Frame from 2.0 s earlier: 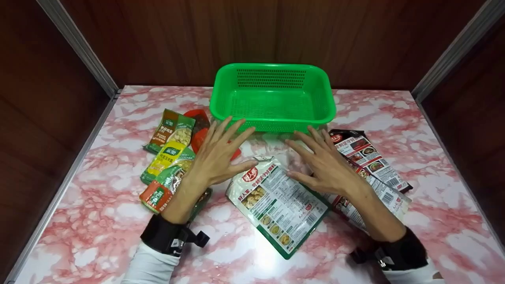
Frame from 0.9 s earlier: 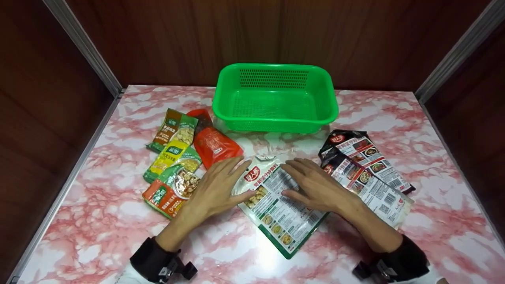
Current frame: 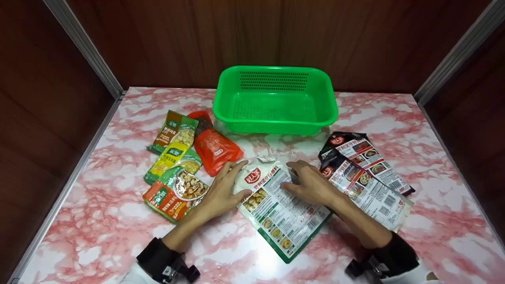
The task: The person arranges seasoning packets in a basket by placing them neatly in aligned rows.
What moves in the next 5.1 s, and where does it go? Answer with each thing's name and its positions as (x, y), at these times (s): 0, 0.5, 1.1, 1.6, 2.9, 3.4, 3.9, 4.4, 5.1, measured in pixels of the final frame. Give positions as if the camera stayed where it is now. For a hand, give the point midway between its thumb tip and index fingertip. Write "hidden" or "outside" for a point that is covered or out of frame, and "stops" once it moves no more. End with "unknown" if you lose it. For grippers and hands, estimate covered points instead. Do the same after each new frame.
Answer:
white and green mushroom soup seasoning packet: (280, 208) (282, 211) (279, 200) (279, 171) (297, 120) (304, 116) (305, 116) (302, 114) (290, 104)
left hand: (252, 173) (251, 173) (252, 159) (256, 133) (272, 115) (291, 140) (292, 144) (291, 144) (278, 132)
right hand: (287, 174) (289, 177) (290, 167) (302, 147) (336, 105) (343, 102) (344, 103) (342, 101) (338, 89)

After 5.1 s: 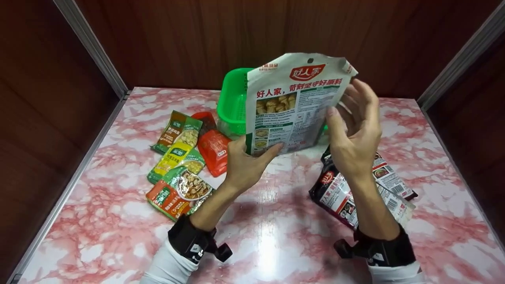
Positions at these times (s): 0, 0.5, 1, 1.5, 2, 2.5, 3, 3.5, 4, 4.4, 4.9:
white and green mushroom soup seasoning packet: (295, 106) (296, 103) (301, 113) (302, 113) (302, 110) (312, 104) (325, 104) (333, 106) (333, 107) (333, 107) (327, 103)
left hand: (283, 134) (268, 124) (273, 131) (277, 133) (278, 133) (297, 148) (277, 132) (254, 106) (247, 114) (248, 121) (248, 121)
right hand: (343, 93) (311, 109) (300, 119) (311, 115) (320, 116) (333, 107) (352, 98) (361, 94) (362, 95) (361, 95) (353, 92)

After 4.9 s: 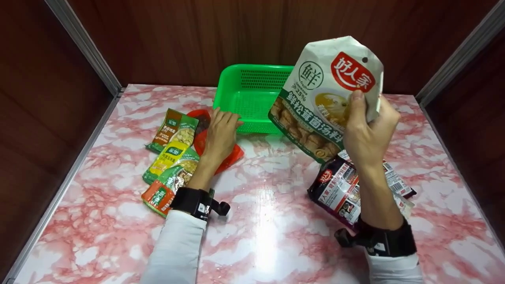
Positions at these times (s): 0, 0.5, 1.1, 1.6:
white and green mushroom soup seasoning packet: (327, 99) (321, 85) (320, 68) (319, 60)
right hand: (354, 87) (348, 69) (343, 53) (340, 49)

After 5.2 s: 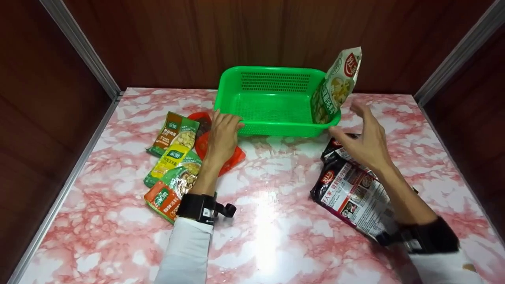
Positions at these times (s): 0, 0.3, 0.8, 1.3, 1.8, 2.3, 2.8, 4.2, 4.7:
purple pickled fish seasoning packet: (360, 201) (360, 201) (360, 201) (365, 207) (370, 208) (368, 214) (341, 192) (316, 118) (328, 115)
left hand: (247, 121) (247, 121) (247, 121) (247, 121) (247, 121) (247, 121) (248, 121) (254, 109) (287, 117)
right hand: (346, 115) (347, 156) (348, 170) (352, 169) (360, 170) (361, 176) (351, 159) (349, 97) (360, 95)

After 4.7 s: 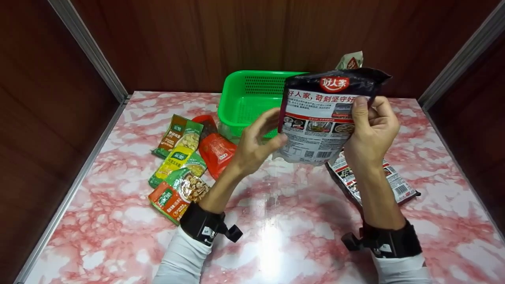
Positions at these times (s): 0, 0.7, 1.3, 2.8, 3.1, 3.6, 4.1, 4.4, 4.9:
purple pickled fish seasoning packet: (326, 118) (322, 120) (321, 120) (299, 105) (303, 110) (304, 110) (306, 112) stops
left hand: (288, 120) (311, 140) (310, 139) (277, 117) (285, 120) (288, 122) (290, 123) stops
right hand: (360, 99) (358, 98) (356, 99) (313, 113) (323, 106) (330, 105) (331, 105) stops

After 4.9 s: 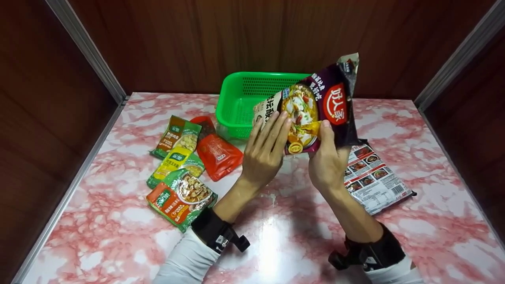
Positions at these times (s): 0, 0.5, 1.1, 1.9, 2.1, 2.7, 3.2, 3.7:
purple pickled fish seasoning packet: (305, 112) (314, 107) (338, 99) (339, 99) (338, 98) (345, 93) (336, 77) (319, 69)
left hand: (290, 125) (295, 132) (265, 118) (259, 124) stops
right hand: (331, 106) (342, 103) (372, 92) (373, 91) (373, 90) (380, 87) (368, 67) (346, 57)

